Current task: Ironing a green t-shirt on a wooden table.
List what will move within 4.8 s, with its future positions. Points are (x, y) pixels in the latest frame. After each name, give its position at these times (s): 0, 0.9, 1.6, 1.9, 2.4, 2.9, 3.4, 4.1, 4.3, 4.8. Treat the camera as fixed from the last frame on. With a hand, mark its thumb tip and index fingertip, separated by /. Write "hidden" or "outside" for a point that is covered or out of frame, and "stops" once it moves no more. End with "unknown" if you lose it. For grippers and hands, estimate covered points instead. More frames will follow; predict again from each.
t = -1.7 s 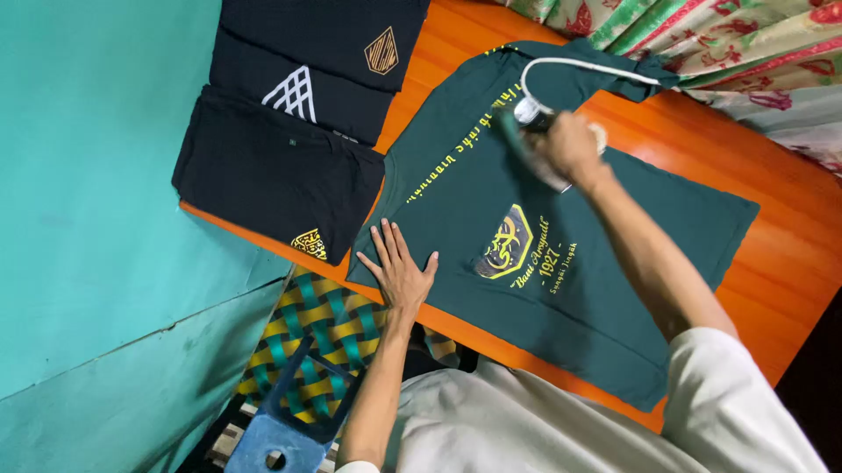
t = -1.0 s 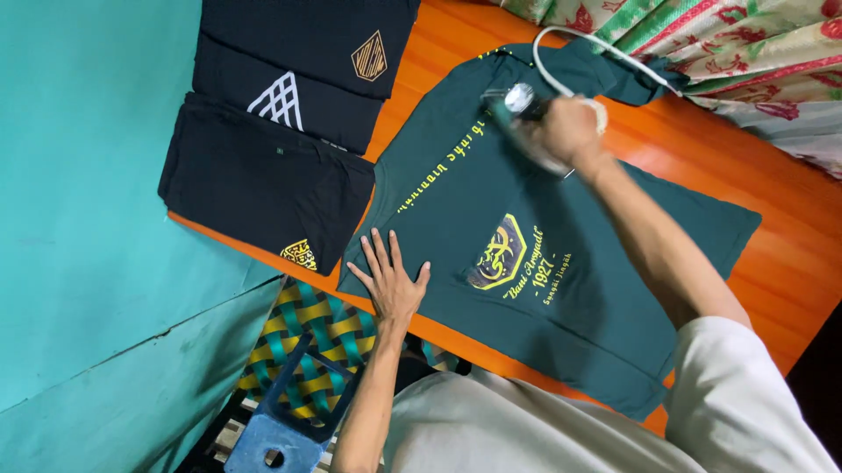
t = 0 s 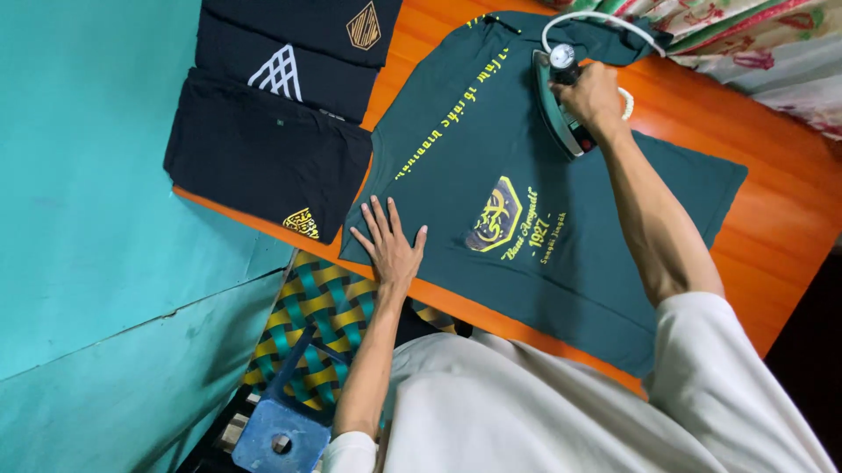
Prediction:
clothes iron with white cord: (566, 102) (548, 189) (577, 116) (493, 151) (556, 96) (538, 96) (564, 207) (489, 275) (556, 290) (504, 287)
left hand: (423, 226)/(388, 199) (435, 221)/(420, 187) (473, 216)/(436, 168) (467, 195)/(437, 154) (480, 203)/(435, 150) (473, 200)/(434, 151) (401, 246)/(402, 217) (416, 262)/(397, 218) (420, 269)/(399, 219) (448, 290)/(436, 225)
right hand: (553, 84)/(578, 86) (541, 187)/(555, 181) (561, 112)/(583, 111) (480, 156)/(492, 139) (544, 90)/(564, 87) (525, 82)/(550, 84) (563, 202)/(578, 200) (477, 273)/(494, 273) (548, 280)/(563, 281) (500, 298)/(507, 286)

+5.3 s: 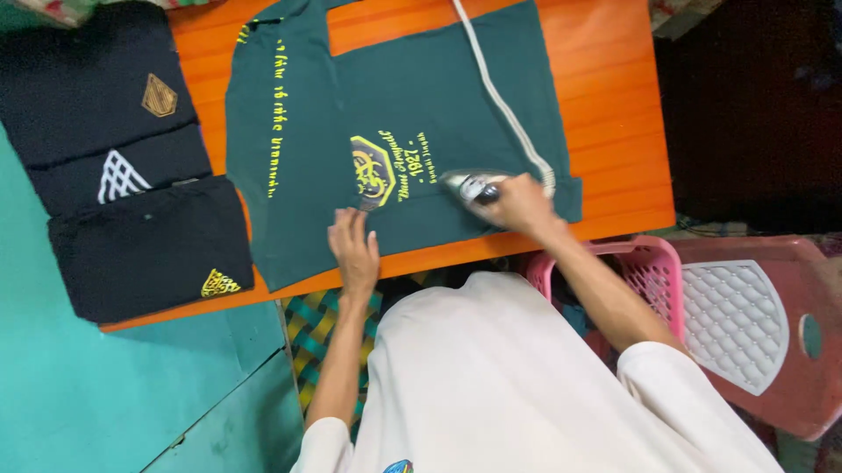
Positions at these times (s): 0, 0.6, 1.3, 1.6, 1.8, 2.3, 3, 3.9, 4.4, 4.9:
clothes iron with white cord: (487, 198) (560, 180) (561, 194) (579, 180) (579, 181) (380, 258) (487, 213) (521, 191) (476, 199) (565, 185)
left hand: (376, 234)/(361, 211) (431, 241)/(397, 207) (423, 229)/(399, 202) (379, 244)/(357, 220) (343, 268)/(321, 251) (297, 264)/(288, 244) (322, 256)/(283, 232) (360, 251)/(315, 206) (407, 226)/(397, 199) (440, 242)/(406, 199)
right hand: (469, 205)/(478, 188) (547, 180)/(559, 167) (551, 195)/(565, 182) (571, 180)/(583, 167) (569, 182)/(583, 170) (385, 268)/(388, 255) (477, 207)/(497, 210) (514, 183)/(531, 185) (472, 194)/(481, 190) (557, 179)/(572, 178)

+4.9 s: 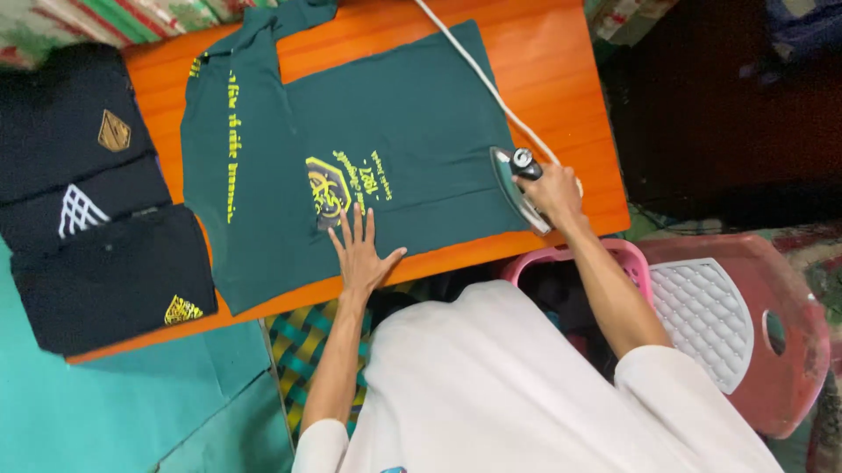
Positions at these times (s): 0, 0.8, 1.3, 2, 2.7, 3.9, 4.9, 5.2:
clothes iron with white cord: (524, 184) (485, 188) (306, 262) (272, 270) (282, 209) (260, 145) (249, 106) (255, 98)
left hand: (405, 250)/(368, 209) (269, 304)/(256, 293) (253, 296)/(248, 303) (251, 299)/(246, 304) (251, 256)/(227, 241) (294, 197)/(226, 178) stops
right hand: (514, 179)/(531, 177) (474, 186)/(486, 177) (308, 270)/(317, 251) (279, 275)/(292, 258) (271, 215)/(285, 199) (253, 159)/(268, 142) (246, 118)/(262, 100) (244, 102)/(266, 86)

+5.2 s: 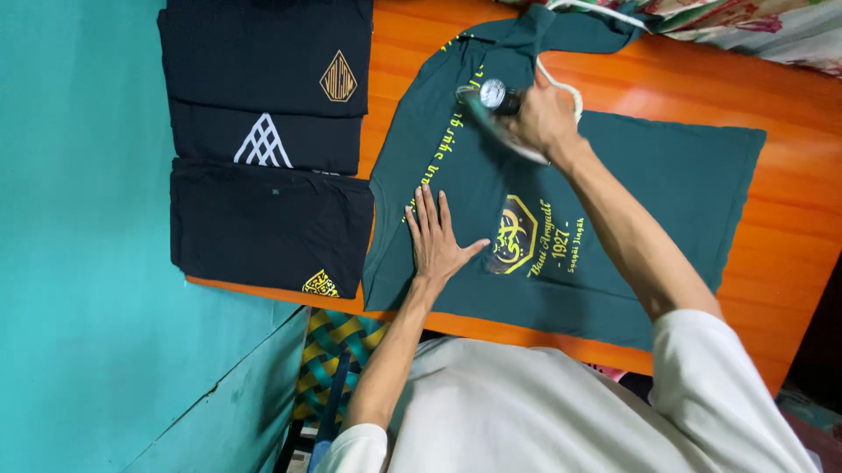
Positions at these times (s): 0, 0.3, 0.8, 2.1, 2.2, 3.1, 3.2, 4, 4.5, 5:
clothes iron with white cord: (505, 120) (486, 187) (542, 180) (521, 113) (508, 151) (456, 300) (477, 301) (551, 310) (608, 307) (702, 301)
left hand: (487, 238)/(439, 189) (432, 250)/(415, 222) (450, 259)/(412, 224) (464, 248)/(435, 210) (432, 257)/(421, 227) (421, 303)/(400, 272) (430, 313)/(398, 276) (473, 320)/(440, 265) (513, 308)/(492, 270) (537, 315)/(523, 275)
right hand: (495, 120)/(521, 111) (479, 199)/(491, 178) (530, 174)/(552, 173) (513, 110)/(532, 102) (502, 158)/(529, 147) (458, 314)/(469, 297) (478, 314)/(494, 305) (544, 313)/(559, 306) (604, 312)/(613, 303) (699, 298)/(710, 296)

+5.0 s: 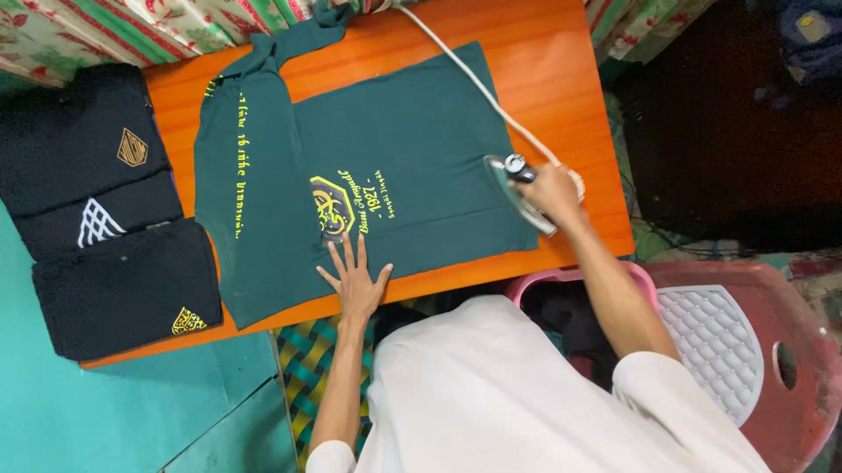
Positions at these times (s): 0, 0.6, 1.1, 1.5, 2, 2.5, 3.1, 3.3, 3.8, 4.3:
clothes iron with white cord: (522, 188) (564, 44) (571, 81) (569, 99) (579, 115) stops
left hand: (391, 267)/(361, 237) (426, 223)/(405, 188) (421, 221)/(399, 189) (382, 226)/(376, 211) (353, 244)/(347, 236) (340, 258)/(335, 248) (324, 264)/(287, 245) (308, 269)/(271, 254) (294, 277)/(260, 261) (299, 274)/(268, 260)
right hand: (509, 185)/(525, 180) (557, 47)/(568, 54) (568, 95)/(568, 100) (565, 108)/(562, 109) (530, 204)/(539, 190) (535, 225)/(533, 217) (530, 214)/(530, 206) (532, 210)/(532, 202) (530, 205)/(545, 200) (538, 205)/(546, 207)

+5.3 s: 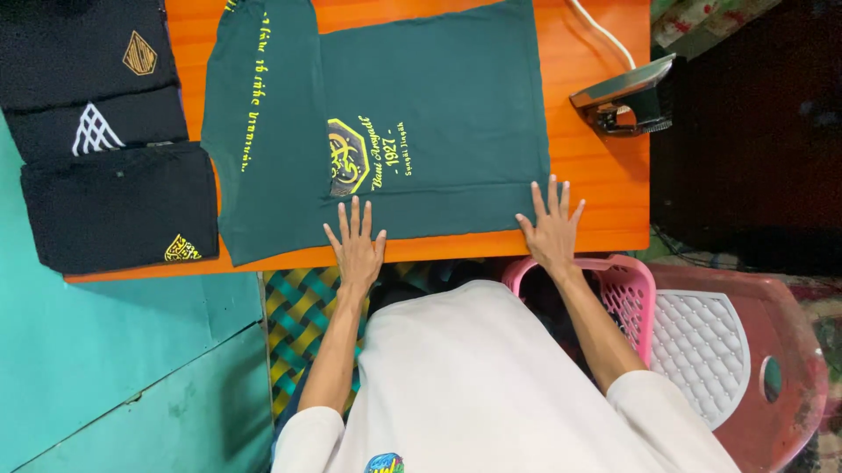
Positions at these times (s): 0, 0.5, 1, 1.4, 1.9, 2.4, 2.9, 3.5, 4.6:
left hand: (382, 231)/(367, 202) (422, 198)/(420, 178) (432, 189)/(428, 183) (430, 189)/(427, 183) (421, 191)/(418, 184) (406, 195)/(411, 188) (394, 218)/(395, 203) (405, 233)/(388, 197) (406, 229)/(385, 192)
right hand: (517, 217)/(535, 183) (556, 211)/(574, 197) (554, 181)/(563, 179) (558, 177)/(568, 171) (559, 176)/(568, 172) (553, 177)/(554, 174) (552, 218)/(560, 216) (559, 215)/(562, 211) (549, 215)/(560, 201)

